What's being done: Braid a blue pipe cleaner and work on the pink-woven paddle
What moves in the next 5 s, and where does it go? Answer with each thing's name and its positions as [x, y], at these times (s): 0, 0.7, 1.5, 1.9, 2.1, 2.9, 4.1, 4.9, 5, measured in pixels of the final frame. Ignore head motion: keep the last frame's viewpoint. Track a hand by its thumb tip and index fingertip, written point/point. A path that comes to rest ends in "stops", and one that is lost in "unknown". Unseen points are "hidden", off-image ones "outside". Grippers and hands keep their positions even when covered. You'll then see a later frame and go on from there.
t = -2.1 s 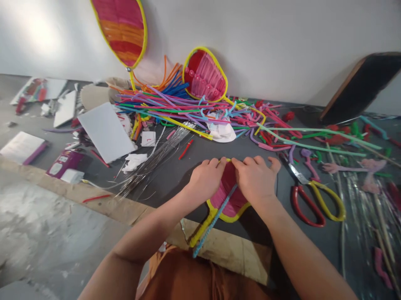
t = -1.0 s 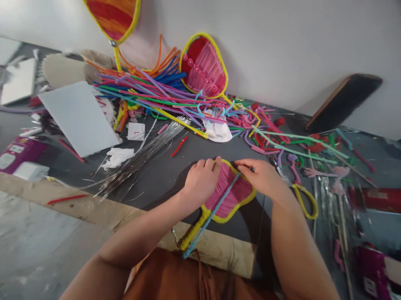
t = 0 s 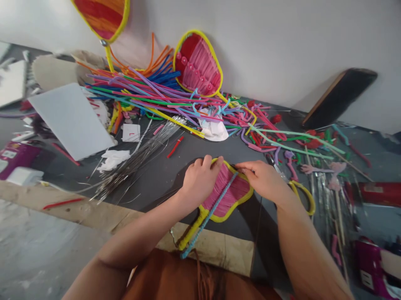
right hand: [244, 168]/[233, 167] [231, 177]/[232, 170] [235, 172]/[232, 171] [246, 169]/[236, 164] [239, 167]/[232, 164] [234, 167]/[232, 169] [240, 167]/[235, 169] [238, 164]/[234, 168] [235, 164]/[235, 170]

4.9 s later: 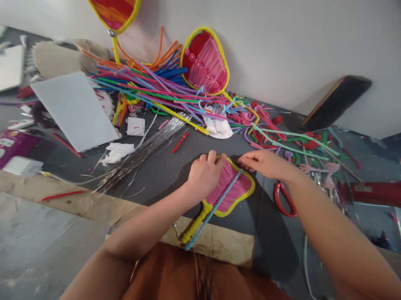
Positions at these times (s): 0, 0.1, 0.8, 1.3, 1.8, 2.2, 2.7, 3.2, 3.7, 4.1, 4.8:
thin silver wire: hidden hidden hidden hidden hidden hidden [230, 150] [231, 153] [229, 149] [221, 150] [224, 150]
left hand: [216, 166]/[223, 155] [216, 166]/[223, 155] [214, 166]/[219, 155] [215, 166]/[219, 154] [212, 162]/[218, 152] [218, 154]/[221, 151] [219, 149]/[220, 153] [224, 152]/[224, 157] [224, 151]/[223, 155] [210, 157]/[212, 156] [208, 167]/[214, 157]
right hand: [241, 161]/[236, 165] [238, 161]/[237, 167] [239, 165]/[238, 168] [237, 164]/[234, 166] [239, 161]/[237, 164] [236, 155]/[231, 158] [245, 160]/[234, 151] [241, 157]/[234, 152] [234, 155]/[230, 156] [234, 158]/[233, 161] [235, 159]/[232, 163]

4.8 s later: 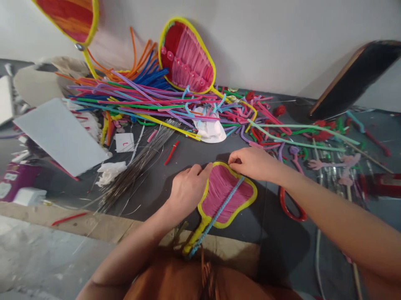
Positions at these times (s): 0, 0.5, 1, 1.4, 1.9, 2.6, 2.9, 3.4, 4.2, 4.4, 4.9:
pink woven paddle with yellow rim: [225, 196] [224, 198] [222, 204] [221, 205] [221, 205] [223, 206] [224, 208] [225, 208] [225, 212] [226, 212] [226, 215]
braided light blue pipe cleaner: [216, 217] [216, 217] [213, 222] [212, 223] [211, 225] [208, 227] [210, 228] [211, 228] [213, 230] stops
left hand: [203, 177]/[209, 164] [206, 177]/[213, 165] [203, 184]/[214, 170] [204, 185]/[214, 172] [197, 193]/[200, 185] [202, 208]/[203, 203] [201, 209]/[205, 208] [202, 211]/[208, 209] [212, 228]/[210, 218] [207, 228]/[212, 216] [196, 228]/[209, 224]
right hand: [232, 164]/[230, 168] [235, 167]/[225, 164] [235, 174]/[224, 170] [233, 180]/[224, 172] [232, 180]/[226, 174] stops

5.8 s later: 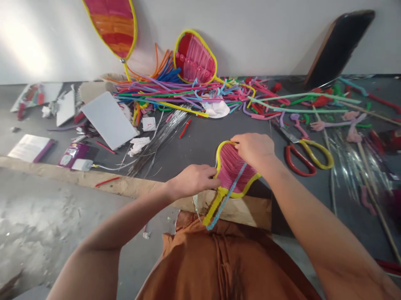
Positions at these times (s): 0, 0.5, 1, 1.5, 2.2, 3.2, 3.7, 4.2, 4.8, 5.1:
left hand: [218, 185]/[217, 184] [218, 180]/[219, 187] [222, 184]/[221, 185] [216, 184]/[222, 187] [218, 185]/[218, 187] [218, 184]/[222, 187] [217, 184]/[222, 187] [218, 187]/[218, 169] [218, 168]/[216, 171] [217, 168]/[216, 171]

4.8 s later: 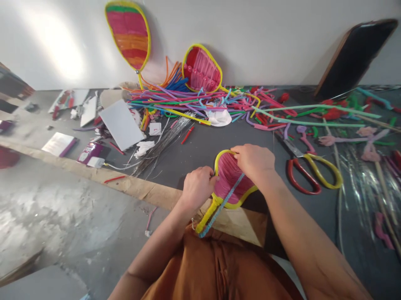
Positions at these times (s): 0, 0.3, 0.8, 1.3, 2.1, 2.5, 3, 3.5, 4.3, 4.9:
thin silver wire: hidden hidden hidden hidden hidden [213, 169] [213, 170] [203, 168] [210, 172] [212, 168]
left hand: [215, 176]/[213, 179] [215, 176]/[214, 179] [207, 185]/[216, 181] [209, 196]/[220, 200] [214, 202]/[221, 204] [217, 204]/[217, 208] [222, 200]/[216, 208] [208, 200]/[207, 197] [202, 184]/[204, 184] [204, 177]/[204, 179]

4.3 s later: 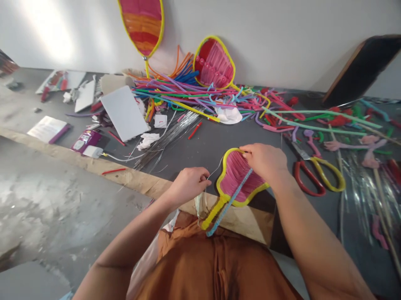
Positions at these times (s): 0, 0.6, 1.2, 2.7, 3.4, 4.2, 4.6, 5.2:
pink woven paddle with yellow rim: [238, 179] [238, 179] [237, 178] [238, 178] [238, 178] [242, 179] [253, 171] [262, 162]
braided light blue pipe cleaner: [231, 201] [231, 201] [230, 200] [231, 201] [230, 200] [233, 202] [241, 194] [250, 198]
left hand: [210, 181]/[211, 181] [211, 173]/[211, 175] [218, 171]/[217, 179] [220, 157]/[218, 158] [222, 173]/[218, 182] [221, 177]/[225, 180] [232, 169]/[238, 166] [245, 162]/[245, 159]
right hand: [246, 153]/[240, 150] [246, 153]/[240, 150] [246, 154]/[240, 150] [245, 152]/[239, 149] [246, 153]/[240, 149] [251, 154]/[244, 152] [269, 148]/[262, 145] [287, 143]/[281, 141]

